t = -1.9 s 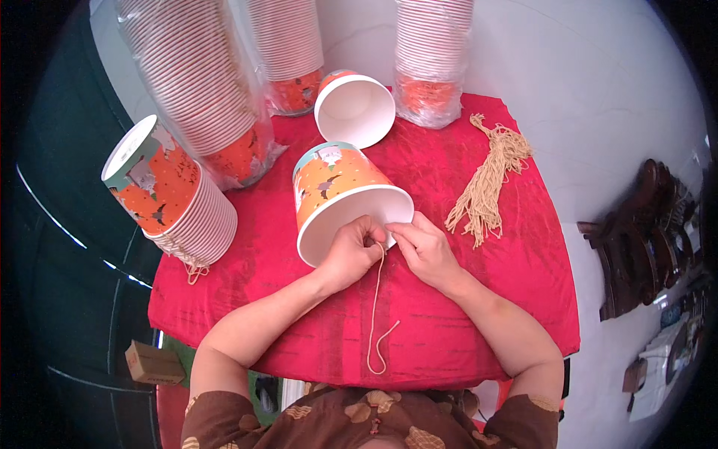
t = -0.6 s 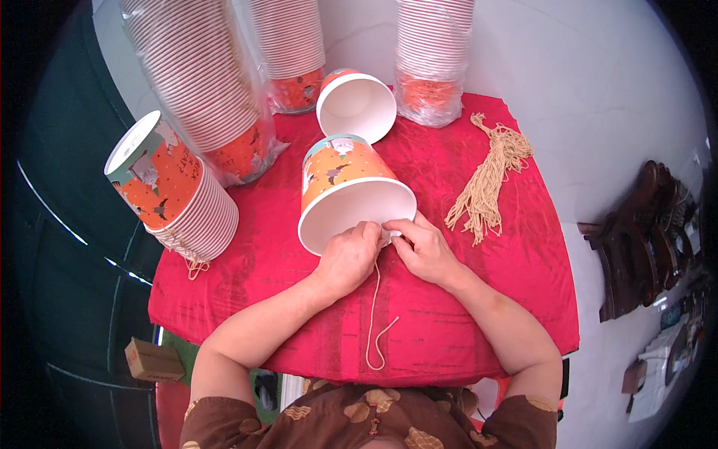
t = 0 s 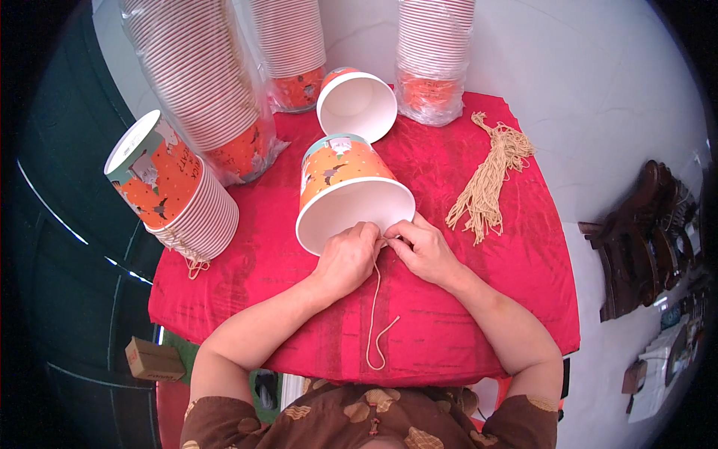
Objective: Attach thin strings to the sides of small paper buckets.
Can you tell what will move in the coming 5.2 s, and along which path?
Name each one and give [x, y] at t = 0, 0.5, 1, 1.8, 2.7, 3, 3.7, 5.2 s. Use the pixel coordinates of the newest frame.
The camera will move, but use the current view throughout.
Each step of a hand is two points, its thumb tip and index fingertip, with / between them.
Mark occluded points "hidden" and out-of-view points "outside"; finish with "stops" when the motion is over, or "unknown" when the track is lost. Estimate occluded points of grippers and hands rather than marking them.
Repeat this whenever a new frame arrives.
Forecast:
orange printed paper bucket: [352, 192] [346, 195] [340, 195] [350, 190] [351, 197] [349, 198] [338, 198] [341, 197]
thin tan string: [372, 311] [373, 306] [375, 303] [377, 300] [377, 302] [376, 306] [407, 291] [406, 293]
left hand: [381, 243]/[371, 239] [372, 232]/[364, 230] [370, 226]/[363, 227] [386, 231]/[381, 238] [381, 253]/[379, 246] [380, 253]/[377, 245] [374, 242]/[371, 242] [368, 226]/[378, 233]
right hand: [393, 241]/[392, 234] [392, 245]/[393, 238] [395, 257]/[396, 254] [400, 248]/[397, 243] [394, 248]/[396, 249] [390, 254]/[396, 251] [408, 231]/[413, 224] [384, 240]/[386, 240]

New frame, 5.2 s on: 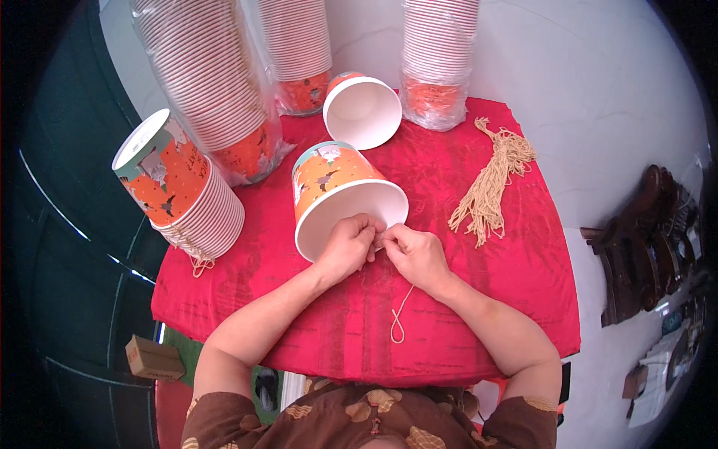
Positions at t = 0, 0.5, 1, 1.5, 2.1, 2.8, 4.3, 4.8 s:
left hand: [372, 228]/[381, 235] [378, 243]/[373, 240] [377, 245]/[372, 244] [374, 243]/[373, 243] [375, 243]/[370, 243] [376, 248]/[371, 249] [370, 253]/[367, 250] [381, 250]/[372, 248]

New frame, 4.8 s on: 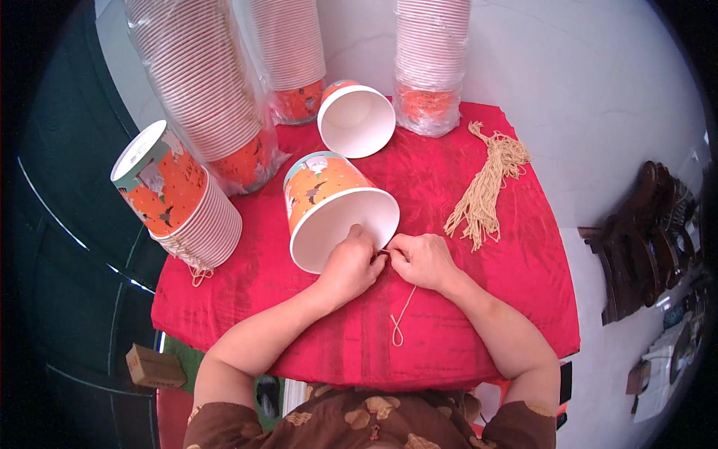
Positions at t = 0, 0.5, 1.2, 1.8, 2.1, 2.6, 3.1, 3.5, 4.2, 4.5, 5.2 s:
orange printed paper bucket: [339, 209] [342, 207] [351, 202] stops
thin tan string: [411, 295] [410, 295] [413, 247] [426, 265] stops
right hand: [397, 251]/[394, 249] [393, 246]/[394, 248] [390, 303]/[388, 295] outside outside outside outside outside unknown

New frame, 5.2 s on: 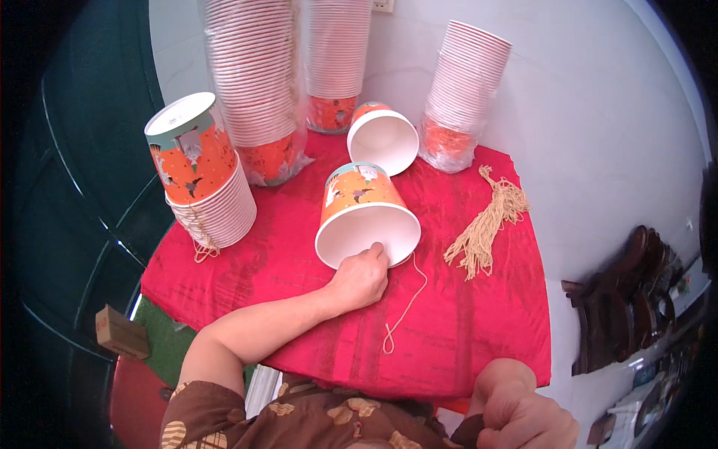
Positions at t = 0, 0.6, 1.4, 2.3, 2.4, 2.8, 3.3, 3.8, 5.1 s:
orange printed paper bucket: [366, 216] [365, 217] [364, 217] [364, 217] [364, 217] [364, 216] [368, 216] [432, 224] [344, 169]
thin tan string: [422, 288] [409, 302] [401, 316] [398, 318] [398, 318] [399, 323] [403, 315] [439, 306] [350, 245]
left hand: [382, 274]/[378, 266] [383, 275]/[377, 267] [377, 269]/[373, 266] [375, 272]/[370, 268] [375, 272]/[370, 269] [374, 272]/[371, 271] [385, 280]/[378, 275] [390, 279]/[373, 280] [357, 217]/[371, 226]
right hand: outside [420, 273]/[423, 271] [392, 270]/[395, 257] [393, 271]/[397, 271] [392, 271]/[398, 272] [393, 266]/[399, 272] [406, 250]/[409, 257] [478, 233]/[482, 229] [400, 272]/[398, 274]

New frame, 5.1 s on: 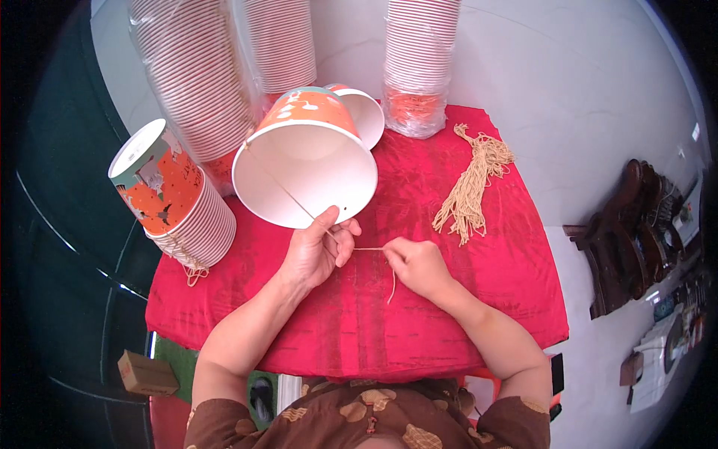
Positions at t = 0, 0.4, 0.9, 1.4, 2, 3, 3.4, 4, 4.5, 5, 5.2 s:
orange printed paper bucket: [305, 159] [330, 173] [334, 177] [332, 180] [330, 181] [330, 184] [338, 189] [327, 186] [349, 197] [354, 201] [355, 202]
left hand: [329, 205]/[346, 210] [347, 219]/[362, 223] [349, 222]/[363, 224] [348, 223]/[358, 236] [346, 223]/[358, 235] [347, 225]/[378, 235] [351, 232]/[376, 248] [337, 222]/[362, 255] [348, 238]/[367, 280] stops
right hand: [389, 251]/[388, 253] [409, 223]/[402, 216] [409, 223]/[402, 216] [409, 224]/[403, 214] [422, 214]/[415, 208] [386, 247]/[385, 254] [383, 253]/[382, 259] [389, 243]/[390, 247] [388, 256]/[394, 261] stops

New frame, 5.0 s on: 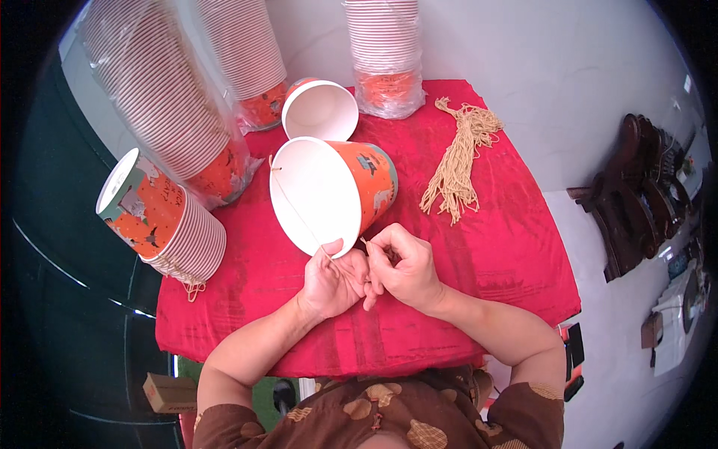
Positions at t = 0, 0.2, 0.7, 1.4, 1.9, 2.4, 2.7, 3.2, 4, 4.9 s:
orange printed paper bucket: [331, 194] [332, 194] [333, 194] [318, 192] [307, 190] [326, 169] [370, 165] [366, 167] [346, 174] [336, 185]
thin tan string: [310, 229] [310, 229] [311, 229] [313, 228] [302, 230] [344, 236] [361, 220] [358, 220] [332, 226] [313, 236]

